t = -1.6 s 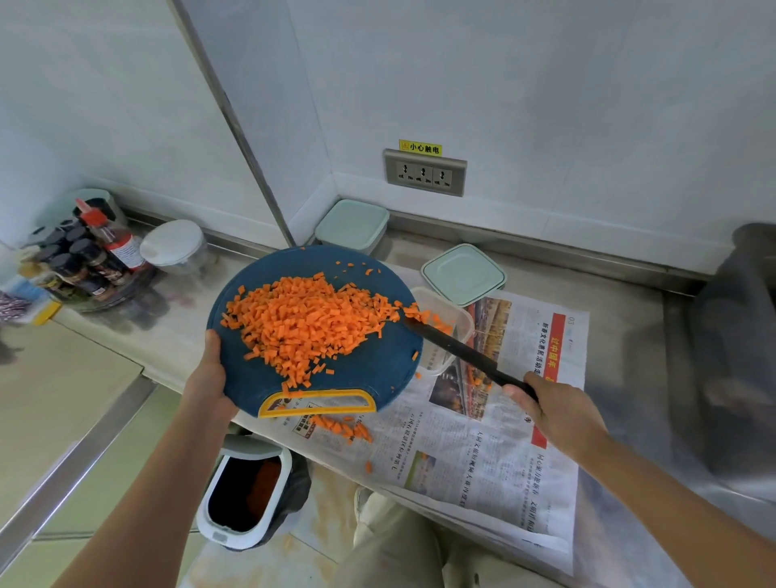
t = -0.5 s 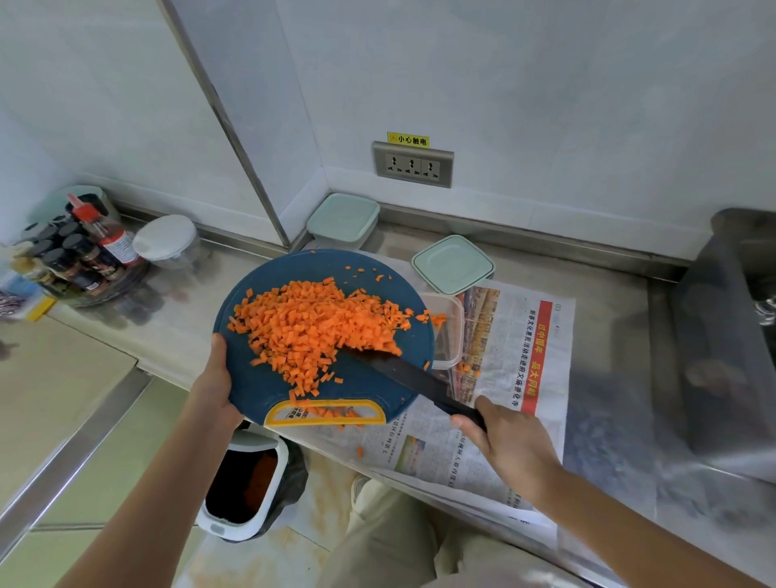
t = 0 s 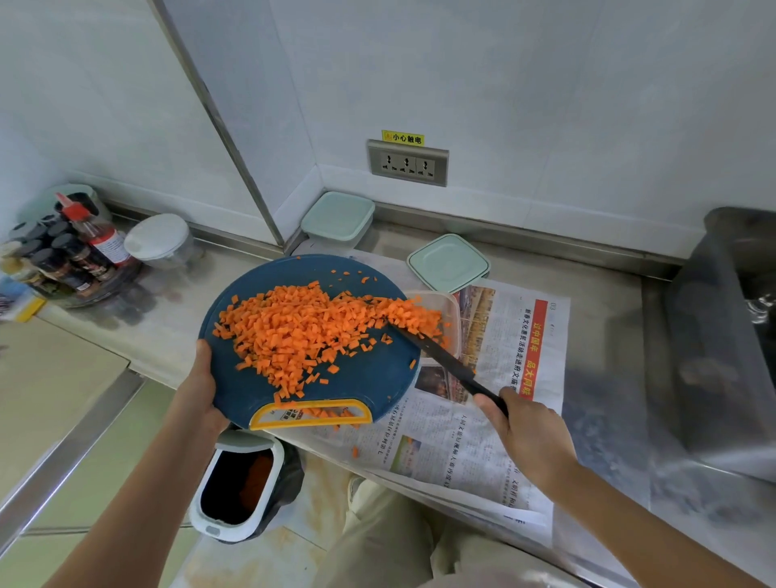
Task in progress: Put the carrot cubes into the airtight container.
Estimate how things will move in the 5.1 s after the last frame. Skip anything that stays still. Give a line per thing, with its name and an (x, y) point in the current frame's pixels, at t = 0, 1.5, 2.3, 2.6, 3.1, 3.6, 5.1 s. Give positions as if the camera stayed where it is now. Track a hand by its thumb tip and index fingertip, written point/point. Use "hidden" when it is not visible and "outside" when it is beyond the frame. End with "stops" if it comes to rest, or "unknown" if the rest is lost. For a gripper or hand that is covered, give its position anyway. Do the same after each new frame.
round blue cutting board with yellow handle: (310, 341) (332, 344) (318, 344) (309, 342) (297, 338) (291, 342) (332, 323)
black kitchen knife: (453, 366) (323, 384) (371, 383) (400, 378) (440, 365) (494, 361) (374, 374)
pile of diced carrot cubes: (309, 327) (333, 332) (314, 332) (305, 327) (284, 327) (272, 331) (318, 306)
left hand: (208, 337)/(246, 344) (231, 342)/(268, 348) (221, 348)/(254, 354) (211, 348)/(247, 348) (197, 347)/(231, 350) (191, 350)/(225, 356) (227, 324)/(264, 329)
right hand: (481, 401)/(499, 412) (338, 428)/(362, 411) (388, 415)/(405, 398) (422, 402)/(439, 417) (463, 395)/(476, 397) (500, 369)/(518, 392) (416, 396)/(424, 387)

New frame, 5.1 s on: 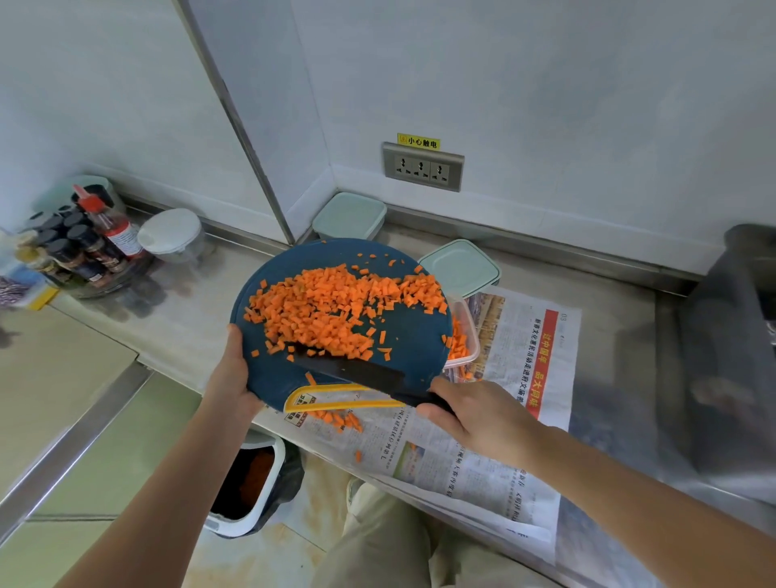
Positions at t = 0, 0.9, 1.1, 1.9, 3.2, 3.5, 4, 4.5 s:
round blue cutting board with yellow handle: (341, 325) (314, 340) (309, 338) (331, 333) (350, 342) (336, 346) (316, 346) (295, 346)
black kitchen knife: (382, 379) (446, 372) (469, 364) (395, 367) (367, 383) (396, 376) (415, 371) (472, 363)
pile of diced carrot cubes: (327, 308) (305, 315) (301, 313) (318, 306) (349, 310) (365, 307) (358, 307) (321, 297)
left hand: (236, 322)/(272, 328) (213, 343)/(251, 341) (206, 342)/(241, 341) (222, 334)/(264, 337) (231, 348)/(273, 349) (222, 355)/(263, 350) (202, 358)/(239, 354) (182, 361)/(220, 355)
right hand: (424, 405)/(431, 395) (476, 397)/(486, 407) (500, 398)/(509, 396) (432, 400)/(440, 404) (387, 406)/(404, 433) (417, 402)/(434, 424) (441, 397)/(454, 408) (505, 391)/(516, 398)

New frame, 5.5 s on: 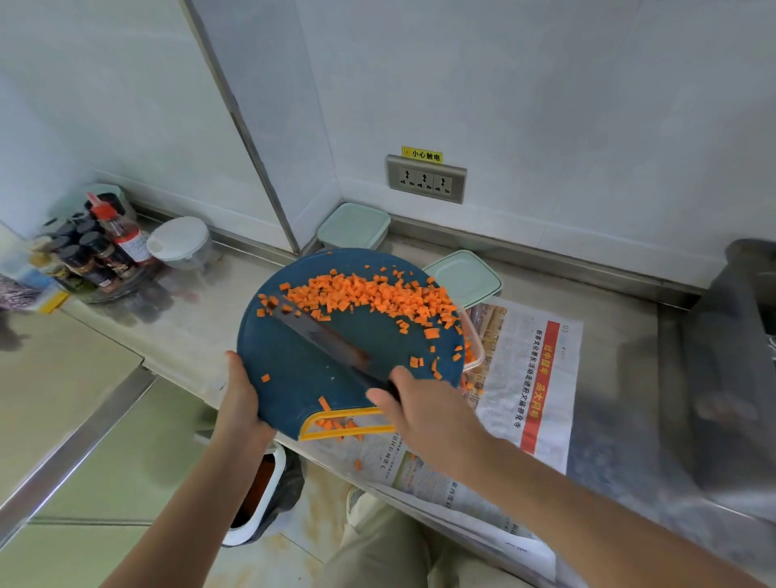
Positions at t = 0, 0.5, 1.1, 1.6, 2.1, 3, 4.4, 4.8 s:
round blue cutting board with yellow handle: (352, 342) (367, 346) (346, 355) (336, 364) (322, 368) (308, 361) (354, 331) (346, 336)
black kitchen knife: (346, 355) (305, 356) (350, 360) (392, 376) (417, 388) (482, 334) (436, 265) (458, 300)
pile of diced carrot cubes: (364, 298) (382, 305) (386, 312) (401, 323) (415, 331) (433, 335) (418, 268) (438, 301)
left hand: (234, 350)/(275, 349) (253, 351)/(292, 352) (231, 365)/(268, 367) (220, 373)/(258, 370) (209, 378)/(249, 375) (191, 360)/(231, 360) (282, 257)/(319, 288) (267, 266)/(298, 293)
right hand: (369, 390)/(392, 390) (313, 395)/(340, 370) (350, 402)/(369, 407) (391, 416)/(410, 408) (429, 430)/(438, 420) (504, 369)/(501, 370) (474, 262)/(465, 256) (492, 289)/(476, 281)

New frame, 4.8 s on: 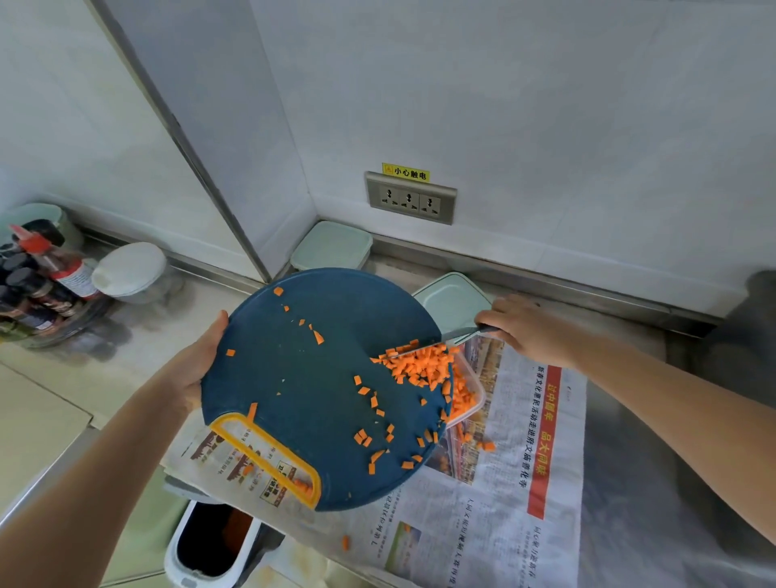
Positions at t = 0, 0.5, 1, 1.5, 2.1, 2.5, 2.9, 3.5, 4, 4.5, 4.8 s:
round blue cutting board with yellow handle: (326, 388) (297, 372) (345, 351) (374, 351) (337, 321) (315, 317) (309, 311) (370, 300) (376, 310) stops
black kitchen knife: (451, 339) (467, 354) (405, 241) (379, 222) (411, 290) (434, 314) (450, 341) (346, 239) (331, 242) (353, 269) (376, 275)
pile of diced carrot cubes: (433, 373) (444, 394) (444, 394) (455, 383) (421, 394) stops
left hand: (229, 314)/(268, 341) (193, 314)/(230, 336) (239, 272)/(280, 297) (270, 258)/(314, 287) (231, 274)/(267, 290) (204, 273)/(245, 288) (197, 274)/(238, 287) (254, 251)/(298, 263) (267, 251)/(305, 272) (258, 255)/(299, 270) (256, 259)/(293, 273)
right hand: (489, 328)/(470, 317) (501, 349)/(481, 335) (449, 236)/(435, 230) (416, 212)/(405, 207) (450, 272)/(430, 269) (479, 304)/(457, 293) (494, 334)/(471, 319) (393, 217)/(377, 218) (375, 213)/(361, 215) (386, 235)/(372, 240) (411, 238)/(396, 245)

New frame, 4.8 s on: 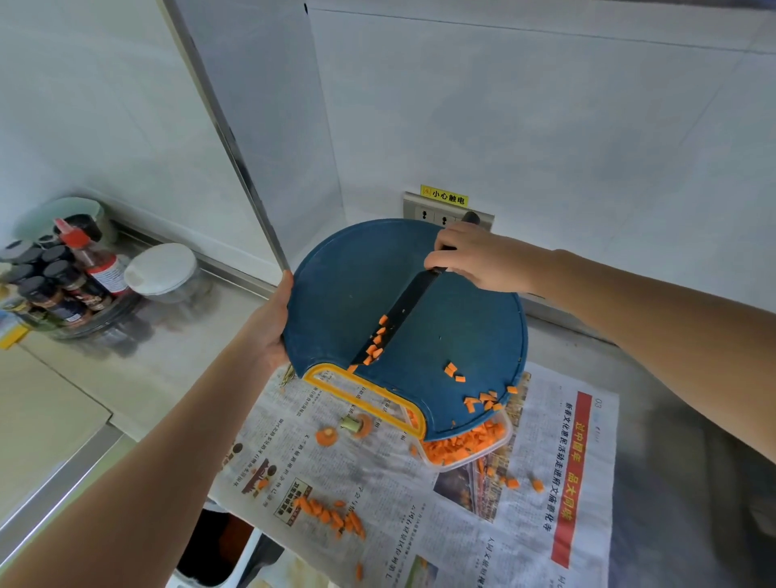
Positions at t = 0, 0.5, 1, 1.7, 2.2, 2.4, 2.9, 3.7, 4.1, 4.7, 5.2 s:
round blue cutting board with yellow handle: (405, 327) (389, 316) (362, 309) (350, 293) (350, 280) (349, 281) (350, 262) (318, 246) (318, 237) (301, 235) (329, 276)
black kitchen knife: (410, 297) (457, 323) (477, 356) (491, 339) (504, 314) (497, 318) (516, 331) (536, 366) (513, 389) (500, 388) (526, 404)
left hand: (293, 272)/(326, 287) (277, 277)/(315, 283) (243, 295)/(282, 296) (224, 291)/(267, 287) (219, 284)/(268, 278) (215, 285)/(268, 277) (210, 272)/(258, 260) (195, 240)/(229, 255) (231, 203)/(216, 256) (211, 236)/(215, 286) (228, 262)/(253, 287)
right hand: (449, 263)/(433, 268) (508, 298)/(480, 298) (521, 348)/(499, 337) (530, 340)/(517, 332) (547, 318)/(537, 309) (541, 323)/(531, 311) (560, 338)/(549, 328) (574, 381)/(566, 375) (545, 398)/(543, 395) (538, 408)/(535, 408) (555, 429)/(562, 442)

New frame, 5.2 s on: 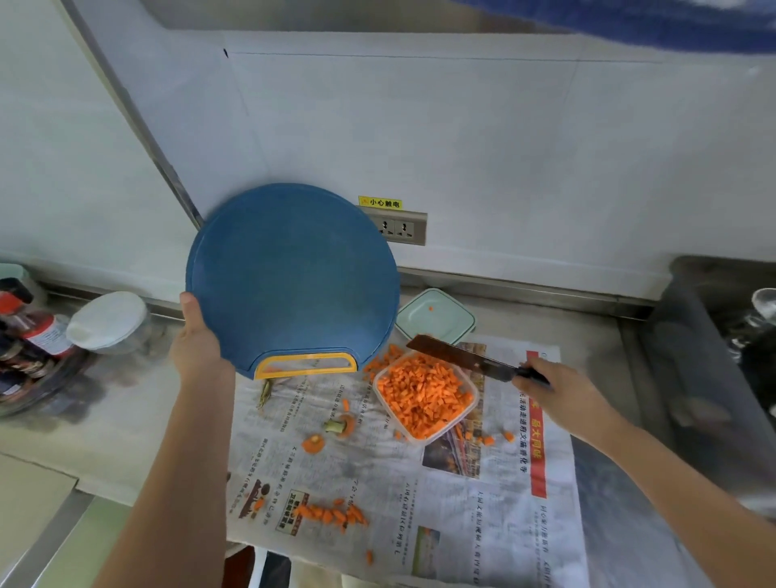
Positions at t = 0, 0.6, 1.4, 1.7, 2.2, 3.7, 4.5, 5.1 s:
round blue cutting board with yellow handle: (293, 280) (479, 348) (561, 371) (563, 390) stops
black kitchen knife: (485, 366) (596, 349) (573, 377) (530, 384) (491, 395) (523, 393) (545, 514) (551, 517)
left hand: (190, 289)/(218, 311) (401, 293)/(406, 305) (466, 325)/(468, 323) (471, 303)/(462, 261) (490, 369)/(491, 325) (415, 414)/(419, 360) (431, 447)/(440, 422) (430, 448)/(396, 363)
right hand: (512, 380)/(520, 390) (625, 376)/(632, 400) (597, 397)/(599, 414) (546, 396)/(554, 417) (495, 391)/(509, 419) (566, 430)/(562, 405) (567, 538)/(569, 514) (452, 443)/(488, 418)

